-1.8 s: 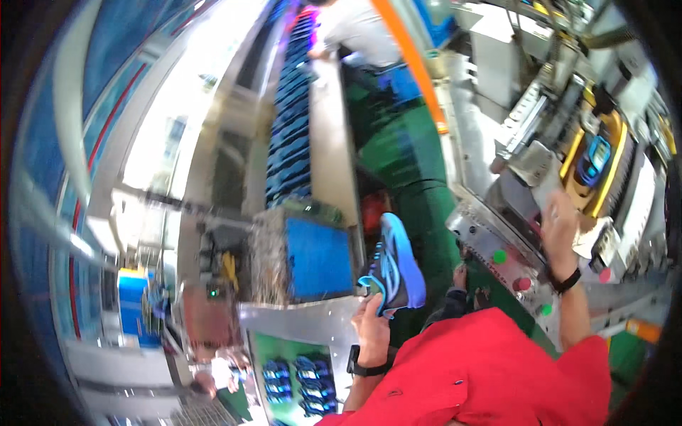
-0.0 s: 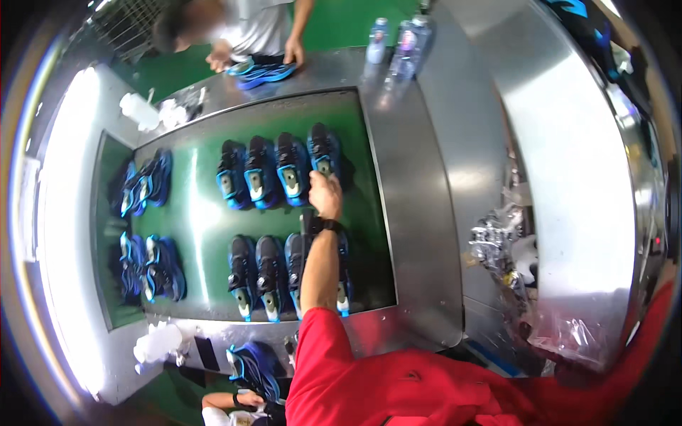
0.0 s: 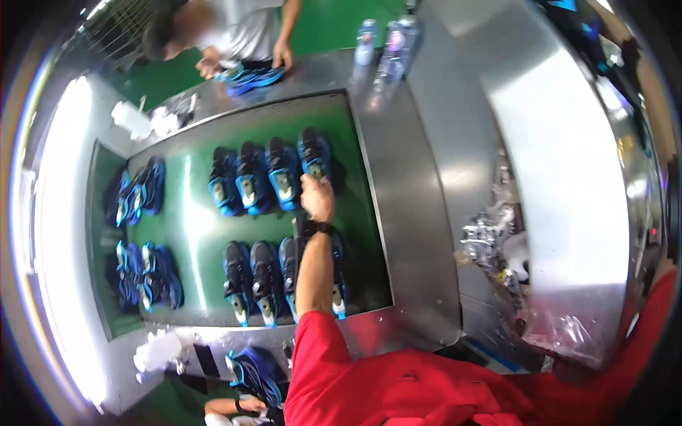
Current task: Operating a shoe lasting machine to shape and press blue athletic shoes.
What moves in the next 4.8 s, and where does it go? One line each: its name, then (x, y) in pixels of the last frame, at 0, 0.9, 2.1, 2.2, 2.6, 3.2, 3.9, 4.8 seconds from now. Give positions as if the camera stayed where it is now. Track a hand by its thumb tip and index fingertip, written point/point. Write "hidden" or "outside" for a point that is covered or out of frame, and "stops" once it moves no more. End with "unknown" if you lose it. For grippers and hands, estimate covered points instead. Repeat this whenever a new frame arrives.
blue and black athletic shoe: (313, 158) hidden hidden hidden hidden hidden (376, 277) hidden
blue and black athletic shoe: hidden hidden outside outside outside (509, 403) (425, 353) hidden
left hand: (325, 179)/(310, 180) (570, 424)/(606, 366) outside outside outside (494, 415)/(500, 406) (410, 363)/(406, 358) (389, 250)/(384, 242)

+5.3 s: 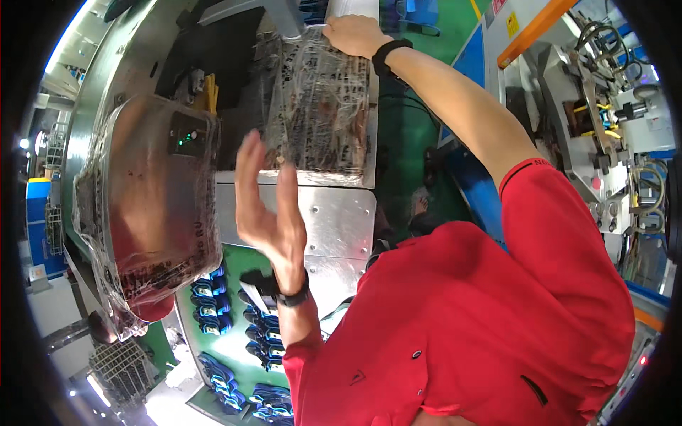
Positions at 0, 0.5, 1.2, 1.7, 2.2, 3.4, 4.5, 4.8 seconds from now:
left hand: (289, 167)/(260, 146) (334, 107)/(299, 98) (321, 111)/(297, 102) unknown
right hand: (330, 29)/(332, 29) (321, 42)/(322, 38) (319, 38)/(322, 43) (317, 39)/(323, 43) (315, 36)/(324, 42) (318, 37)/(326, 44) (536, 49)/(453, 60) unknown

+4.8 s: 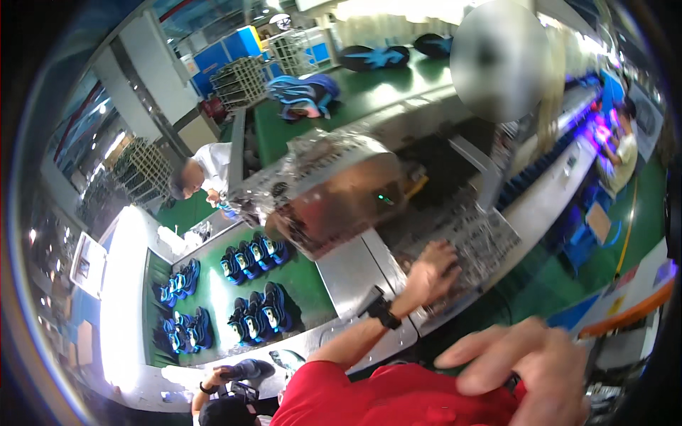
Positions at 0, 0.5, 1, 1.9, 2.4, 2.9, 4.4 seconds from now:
blue and black athletic shoe: (303, 95) (297, 98) (304, 81) (563, 412) hidden hidden hidden
left hand: (455, 272)/(454, 259) (466, 287)/(467, 272) (461, 302)/(464, 289) (555, 410)/(560, 405) unknown

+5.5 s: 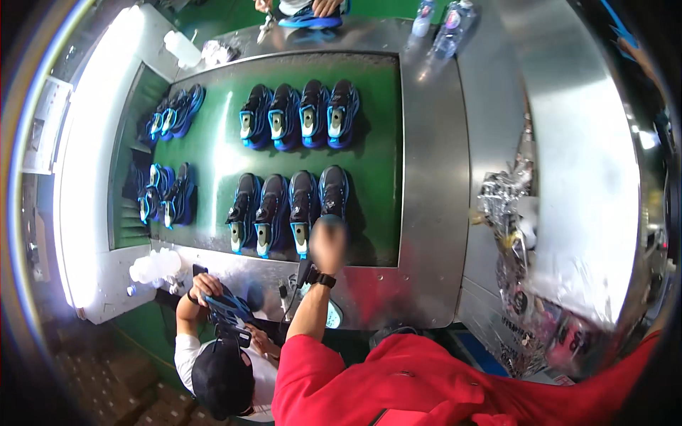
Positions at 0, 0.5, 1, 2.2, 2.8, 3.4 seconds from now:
left hand: (339, 226)/(325, 221) (343, 221)/(330, 217) (465, 328)/(473, 310) outside outside outside/(492, 420)

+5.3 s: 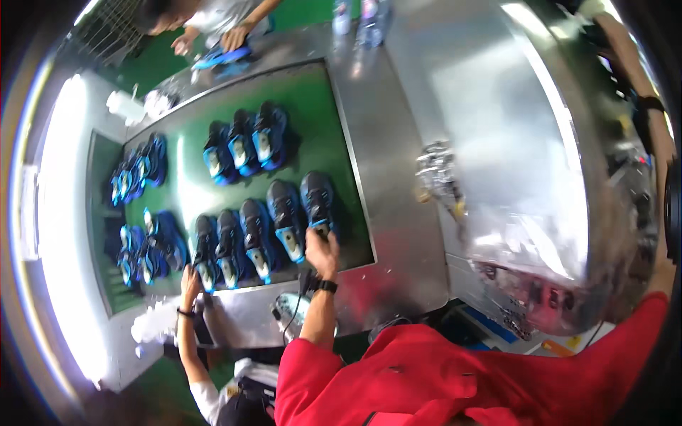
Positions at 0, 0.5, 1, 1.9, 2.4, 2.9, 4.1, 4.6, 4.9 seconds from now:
blue and black athletic shoe: hidden hidden hidden outside outside (528, 411) (416, 328) (323, 167) (287, 123)
blue and black athletic shoe: (319, 206) (307, 216) stops
blue and black athletic shoe: hidden (658, 154) hidden outside outside outside outside hidden hidden
left hand: (330, 233)/(317, 231) (434, 284)/(434, 267) (563, 389)/(566, 380) outside outside/(502, 424) (527, 406)/(527, 398) (392, 330)/(389, 325) (311, 175)/(308, 179) (294, 140)/(285, 141)

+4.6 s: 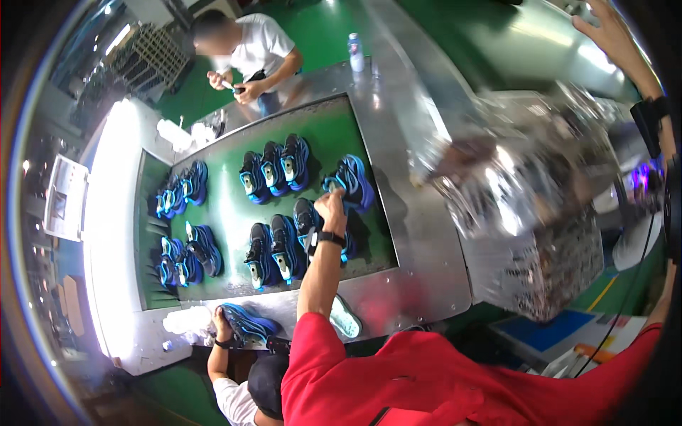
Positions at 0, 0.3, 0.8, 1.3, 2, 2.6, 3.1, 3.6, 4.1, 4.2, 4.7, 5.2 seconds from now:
blue and black athletic shoe: (350, 183) (318, 149) (315, 156) stops
blue and black athletic shoe: hidden hidden hidden hidden hidden outside outside (552, 410) (471, 354) (457, 338) (425, 293) (371, 197)
left hand: (340, 190)/(339, 195) (326, 164)/(318, 165) (388, 226)/(387, 225) (557, 236)/(577, 249) outside outside outside (532, 384)/(532, 376) (446, 331)/(438, 326) (431, 318)/(422, 314) (415, 298)/(392, 281) (363, 195)/(349, 198)

